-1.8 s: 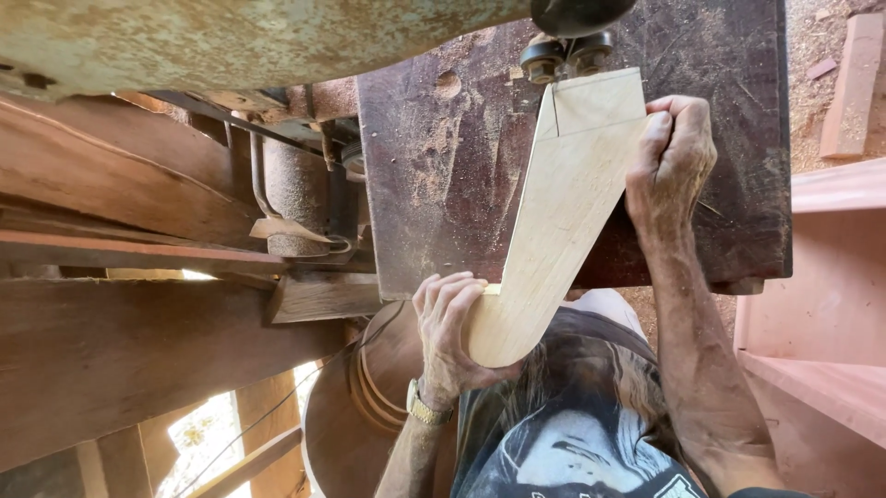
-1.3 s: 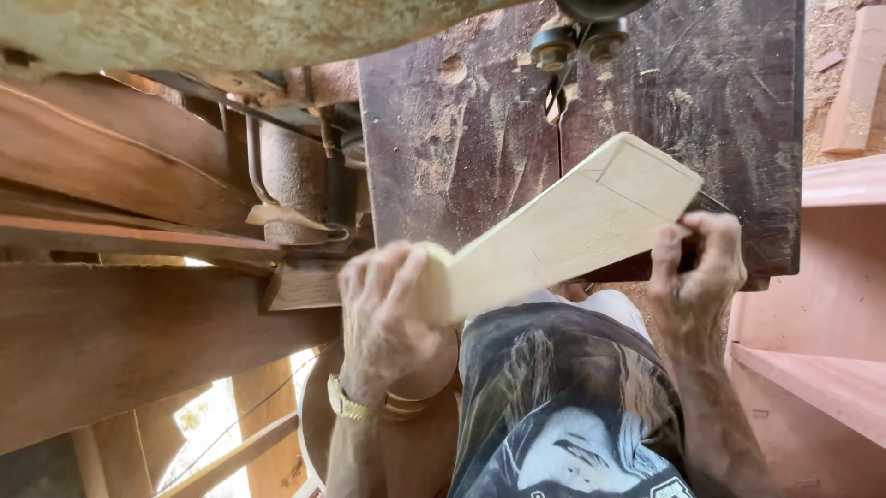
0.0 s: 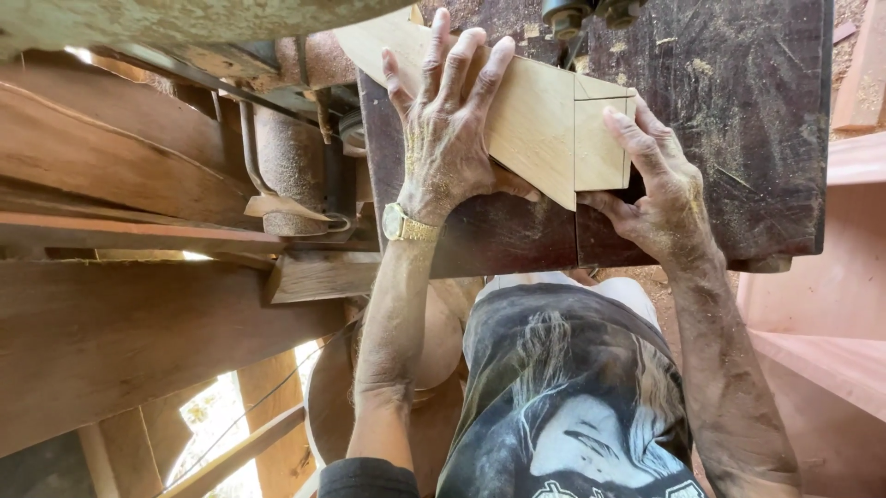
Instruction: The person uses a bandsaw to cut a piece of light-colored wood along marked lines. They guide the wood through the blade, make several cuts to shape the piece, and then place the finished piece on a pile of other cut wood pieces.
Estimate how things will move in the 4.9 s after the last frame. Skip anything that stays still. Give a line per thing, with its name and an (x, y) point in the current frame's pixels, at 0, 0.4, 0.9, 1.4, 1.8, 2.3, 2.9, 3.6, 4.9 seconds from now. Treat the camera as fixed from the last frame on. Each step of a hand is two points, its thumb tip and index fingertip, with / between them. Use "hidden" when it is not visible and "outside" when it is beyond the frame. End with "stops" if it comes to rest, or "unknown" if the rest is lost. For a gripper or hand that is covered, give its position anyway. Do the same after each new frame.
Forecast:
light-colored curved wood piece with marked lines: (509, 108) (509, 98) (510, 91) (511, 86) (512, 83) stops
left hand: (539, 197)/(505, 44) (534, 183)/(503, 37) (539, 187)/(504, 33) (541, 183)/(504, 27) (545, 177)/(509, 26) (545, 176)/(509, 24) (543, 171)/(510, 20) (536, 174)/(509, 17) (533, 170)/(507, 13)
right hand: (575, 193)/(609, 113) (571, 185)/(612, 102) (567, 184)/(608, 99) (568, 182)/(611, 97) (573, 179)/(614, 92) stops

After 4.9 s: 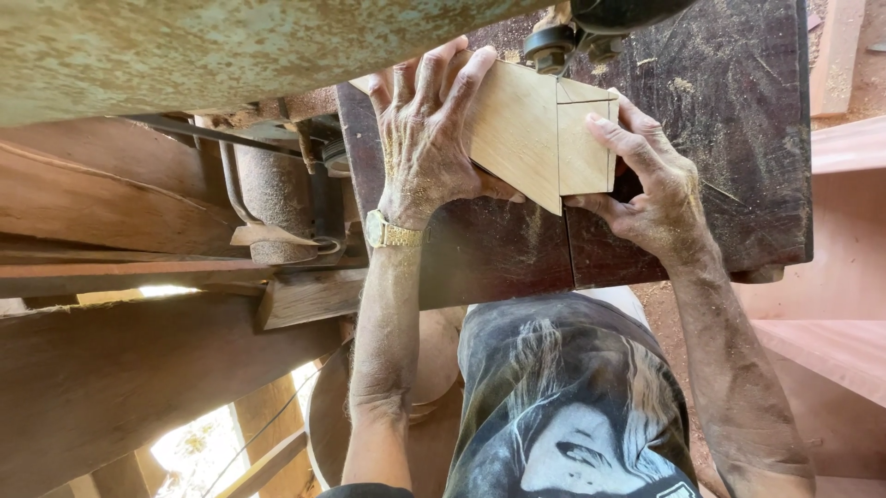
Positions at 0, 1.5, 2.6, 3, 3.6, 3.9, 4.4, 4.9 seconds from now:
light-colored curved wood piece with marked lines: (494, 109) (489, 103) (488, 99) (488, 97) (490, 94) stops
left hand: (523, 197)/(486, 51) (524, 197)/(485, 41) (517, 193)/(488, 38) (513, 187)/(486, 35) (511, 184)/(488, 32) (513, 183)/(488, 31) (509, 181)/(487, 28) (509, 176)/(489, 29)

